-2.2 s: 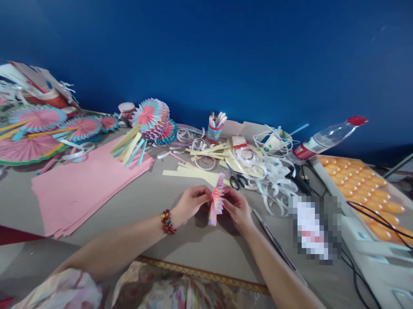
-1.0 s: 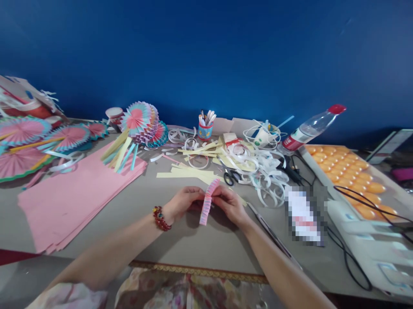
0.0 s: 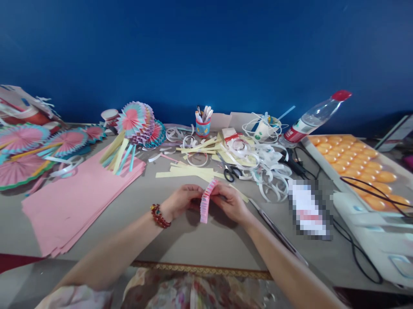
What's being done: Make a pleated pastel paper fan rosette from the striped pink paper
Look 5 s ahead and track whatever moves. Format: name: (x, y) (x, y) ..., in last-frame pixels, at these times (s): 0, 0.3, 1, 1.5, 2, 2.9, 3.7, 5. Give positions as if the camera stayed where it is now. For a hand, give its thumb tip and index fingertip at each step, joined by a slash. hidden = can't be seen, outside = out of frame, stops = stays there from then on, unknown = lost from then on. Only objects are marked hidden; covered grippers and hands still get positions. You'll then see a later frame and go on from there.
pleated pastel paper fan: (206, 201) (207, 201) (207, 202) (212, 199) (217, 199) (211, 199) (216, 211) (216, 222)
left hand: (209, 194)/(207, 197) (209, 195)/(206, 198) (209, 193)/(206, 197) (211, 196)/(209, 195) (211, 193)/(209, 197) (209, 192)/(210, 196) (209, 198)/(213, 197) (209, 203)/(215, 207)
right hand: (211, 195)/(209, 200) (211, 196)/(209, 201) (212, 196)/(209, 200) (215, 193)/(214, 196) (217, 195)/(215, 191) (214, 194)/(214, 196) (223, 203)/(214, 199) (217, 204)/(218, 206)

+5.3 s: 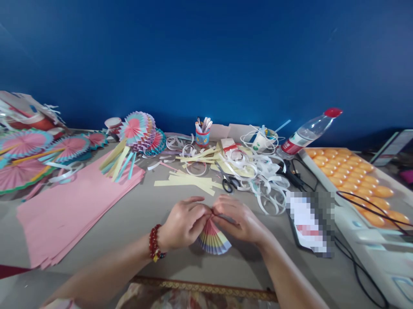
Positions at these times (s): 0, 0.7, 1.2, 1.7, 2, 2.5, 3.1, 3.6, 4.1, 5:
pleated pastel paper fan: (213, 237) (208, 233) (205, 232) (204, 228) (202, 228) (203, 224) (203, 221) (201, 220) (205, 219) (205, 211)
left hand: (206, 216)/(211, 221) (209, 217)/(208, 220) (209, 217)/(209, 219) (206, 214)/(207, 220) (205, 214)/(204, 220) (215, 226)/(216, 214) (211, 228)/(216, 200) (208, 224)/(216, 205) (213, 232)/(214, 198) (208, 212)/(215, 206)

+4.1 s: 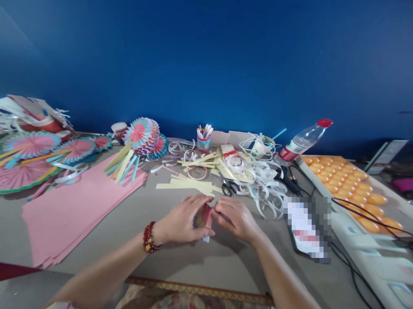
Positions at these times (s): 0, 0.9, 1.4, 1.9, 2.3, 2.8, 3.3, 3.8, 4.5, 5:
pleated pastel paper fan: (205, 221) (206, 213) (209, 218) (206, 221) (205, 219) (204, 214) (211, 216) (204, 211) (205, 204) (204, 204)
left hand: (213, 233)/(214, 200) (209, 214)/(216, 208) (211, 218)/(212, 221) (214, 226)/(213, 226) (213, 222)/(214, 221) (208, 220)/(214, 212) (203, 216)/(208, 218) (190, 200)/(198, 177) (203, 219)/(205, 193) (206, 216)/(203, 196)
right hand: (215, 213)/(219, 220) (217, 213)/(221, 219) (213, 219)/(222, 225) (213, 219)/(228, 231) (212, 216)/(227, 226) (214, 215)/(223, 226) (214, 217)/(217, 218) (216, 212)/(214, 212) (214, 210)/(216, 212) (209, 212)/(211, 214)

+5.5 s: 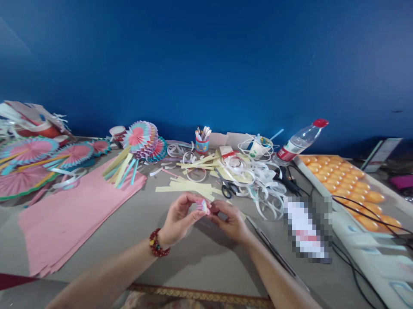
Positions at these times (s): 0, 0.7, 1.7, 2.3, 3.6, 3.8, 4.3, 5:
pleated pastel paper fan: (203, 206) (203, 203) (203, 200) (210, 217) (211, 219) (209, 214) (204, 209) (204, 209)
left hand: (204, 212)/(201, 204) (203, 208)/(202, 194) (201, 205)/(198, 192) (195, 205)/(198, 207) (210, 205)/(216, 221) (207, 201)/(213, 215) (202, 196)/(208, 204) (202, 196)/(208, 204)
right hand: (208, 216)/(210, 217) (207, 215)/(209, 217) (215, 209)/(214, 208) (219, 209)/(217, 209) (214, 209)/(212, 206) (217, 212)/(211, 205) (209, 220)/(205, 199) (209, 220)/(205, 200)

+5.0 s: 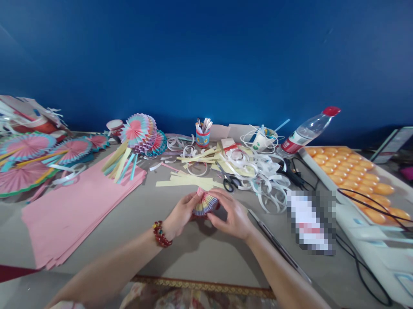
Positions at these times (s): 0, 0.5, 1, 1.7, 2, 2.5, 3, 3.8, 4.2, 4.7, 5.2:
pleated pastel paper fan: (205, 203) (205, 203) (206, 203) (206, 203) (207, 203) (207, 202) (210, 208) (213, 211) (211, 213) (215, 211) (218, 210)
left hand: (204, 190)/(210, 198) (204, 191)/(210, 199) (205, 191)/(211, 201) (205, 191)/(208, 202) (205, 191)/(210, 200) (205, 192)/(209, 203) (208, 199)/(211, 202) (205, 208)/(213, 204) (209, 202)/(213, 205) (211, 204)/(214, 204) (212, 212)/(215, 201)
right hand: (211, 214)/(206, 195) (212, 213)/(207, 196) (213, 212)/(207, 196) (214, 210)/(208, 197) (208, 217)/(206, 195) (217, 208)/(210, 197) (225, 207)/(213, 201) (228, 211)/(213, 207) (223, 219)/(213, 204) (214, 202)/(215, 202) (218, 199)/(219, 198)

